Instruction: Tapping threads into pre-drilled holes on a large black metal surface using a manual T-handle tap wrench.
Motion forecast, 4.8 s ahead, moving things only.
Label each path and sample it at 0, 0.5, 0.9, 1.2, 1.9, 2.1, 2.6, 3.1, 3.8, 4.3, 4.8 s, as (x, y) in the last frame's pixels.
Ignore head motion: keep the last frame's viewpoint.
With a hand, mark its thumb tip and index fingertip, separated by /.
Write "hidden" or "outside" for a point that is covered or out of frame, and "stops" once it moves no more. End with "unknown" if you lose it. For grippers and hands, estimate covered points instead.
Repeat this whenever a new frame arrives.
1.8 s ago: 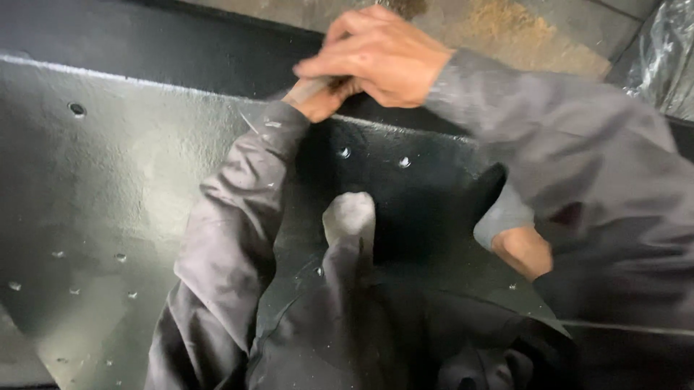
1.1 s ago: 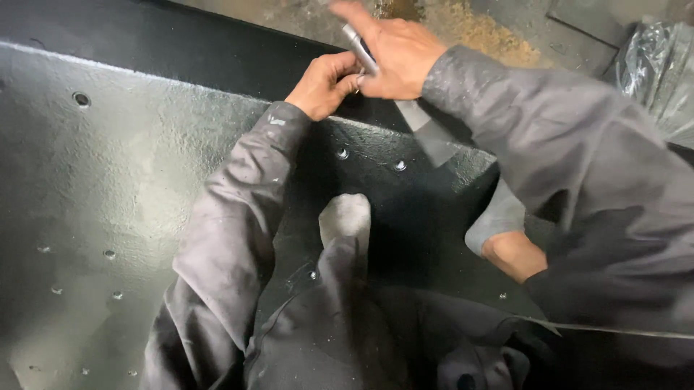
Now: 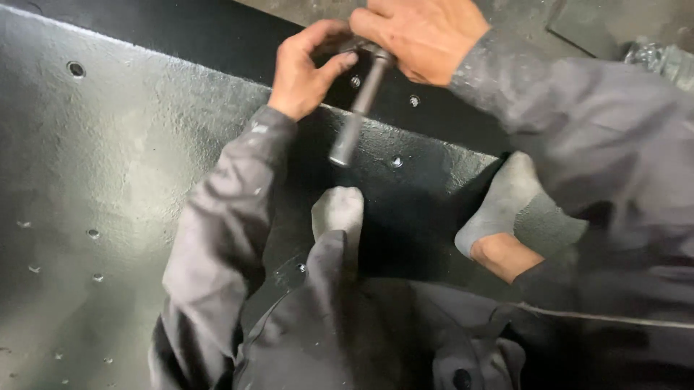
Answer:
metal T-handle tap wrench: (387, 49) (386, 152) (363, 151) (359, 148) (365, 157) (362, 156) (363, 152) (339, 146) (351, 158) (335, 152) (327, 147)
left hand: (354, 60)/(353, 35) (292, 167)/(291, 157) (300, 159)/(300, 154) (336, 174)/(347, 165) (338, 153)/(357, 149) (343, 154)/(360, 152) (347, 149)/(367, 150) (337, 146)/(355, 147) (350, 174)/(358, 163) (261, 169)/(267, 167) (225, 176)/(231, 174)
right hand: (384, 46)/(373, 30) (374, 167)/(374, 138) (349, 160)/(353, 133) (345, 148)/(353, 133) (337, 159)/(344, 150) (331, 156)/(341, 149) (331, 144)/(348, 145) (321, 159)/(295, 127) (321, 168)/(333, 151) (375, 124)/(372, 92) (331, 239)/(283, 219)

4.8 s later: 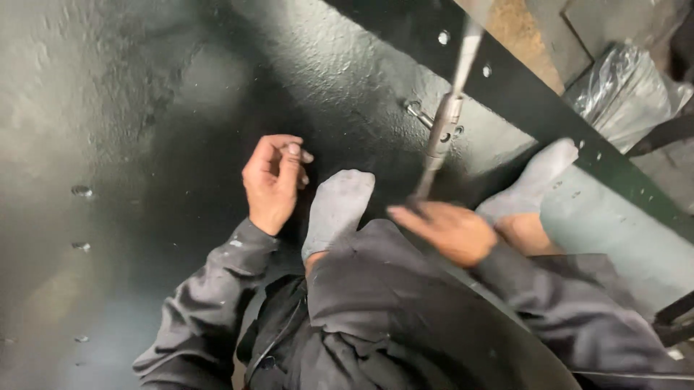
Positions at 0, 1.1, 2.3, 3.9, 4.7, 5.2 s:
metal T-handle tap wrench: (444, 132) (445, 138) (372, 118) (422, 142) (360, 109) hidden
left hand: (295, 148)/(299, 145) (301, 127)/(302, 112) (334, 110)/(337, 130) (442, 232)/(444, 212) (298, 134)/(302, 132) (502, 193)/(474, 178)
right hand: (425, 228)/(391, 209) (448, 51)/(451, 40) (463, 299)/(460, 294) (505, 255)/(501, 241) unknown

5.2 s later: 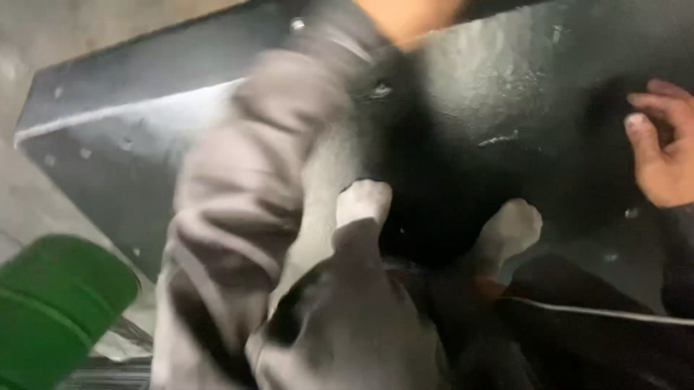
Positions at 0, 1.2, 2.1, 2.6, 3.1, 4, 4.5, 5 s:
metal T-handle tap wrench: hidden (321, 122) (318, 137) (315, 124) (326, 147) (317, 146) (317, 144) (317, 136)
left hand: (448, 140)/(431, 135) (350, 186)/(337, 193) (245, 78)/(222, 66) (270, 65)/(250, 63) (358, 109)/(345, 71) (319, 166)/(298, 161) (307, 104)/(297, 91) outside
right hand: (643, 130)/(645, 112) (271, 76)/(302, 66) (350, 181)/(365, 176) (337, 160)/(348, 170) (291, 209)/(298, 205) (328, 64)/(383, 64) (357, 198)/(373, 199) (333, 197)/(346, 202)

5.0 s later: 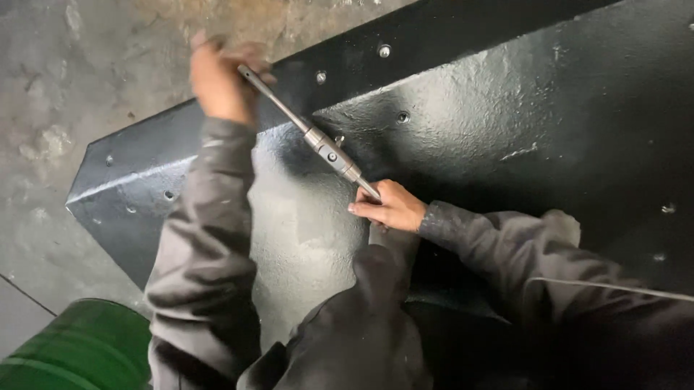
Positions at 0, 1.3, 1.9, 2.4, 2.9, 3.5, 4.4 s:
metal T-handle tap wrench: (332, 155) (328, 153) (330, 154) (331, 155) (329, 157) (337, 148) (331, 171)
left hand: (210, 44)/(217, 41) (275, 146)/(275, 149) (454, 69)/(441, 42) (314, 169)/(295, 150) (294, 128)/(280, 98) (343, 136)/(313, 101) (335, 93)/(322, 82)
right hand: (352, 211)/(364, 215) (376, 145)/(395, 118) (339, 239)/(347, 235) (329, 92)/(357, 64) (381, 201)/(397, 199) (352, 179)/(366, 166) (360, 216)/(359, 225)

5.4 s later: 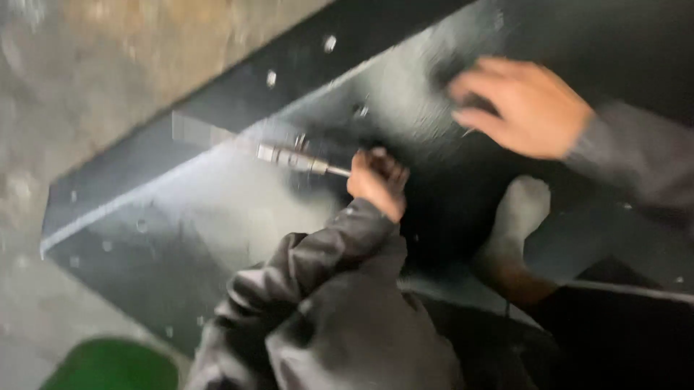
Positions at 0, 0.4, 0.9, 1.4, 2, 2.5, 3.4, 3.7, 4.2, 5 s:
metal T-handle tap wrench: (291, 159) (314, 139) (294, 161) (296, 150) (305, 152) (314, 148) (289, 143) (310, 135) (297, 154) (307, 149)
left hand: (358, 148)/(373, 156) (344, 105)/(365, 112) (301, 192)/(293, 188) (362, 156)/(377, 160) (321, 148)/(286, 149) (314, 168)/(281, 145) (344, 150)/(299, 128) (340, 103)/(293, 111) (260, 173)/(265, 180) (308, 199)/(277, 191)
right hand: (459, 124)/(455, 99) (526, 212)/(526, 188) (573, 208)/(566, 186) (507, 158)/(498, 148) (486, 162)/(476, 156) (441, 186)/(435, 182) (479, 183)/(469, 168) (503, 168)/(498, 148) (275, 177)/(295, 157) (330, 164)/(288, 135)

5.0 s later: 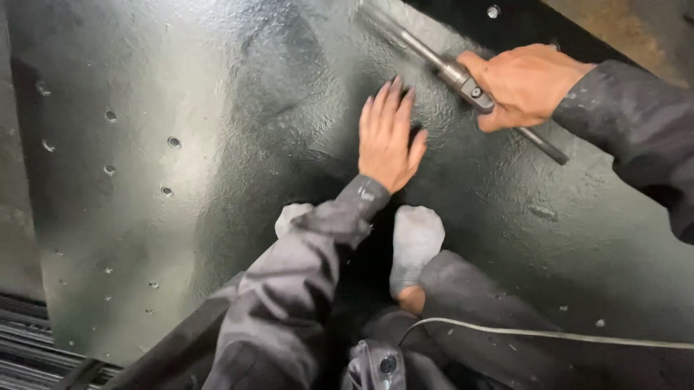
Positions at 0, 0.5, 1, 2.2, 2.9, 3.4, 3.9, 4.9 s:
metal T-handle tap wrench: (475, 92) (420, 47) (487, 84) (473, 93) (475, 85) (471, 89) (466, 88) hidden
left hand: (424, 131)/(410, 95) (478, 102)/(481, 56) (453, 129)/(460, 87) (354, 142)/(355, 139) (203, 69)/(160, 52) (205, 77)/(172, 59) stops
right hand: (477, 125)/(473, 63) (336, 36)/(345, 12) (394, 203)/(381, 181) (454, 98)/(468, 49) (446, 102)/(484, 64) (487, 103)/(467, 79) (479, 99)/(458, 90) (475, 87)/(450, 77)

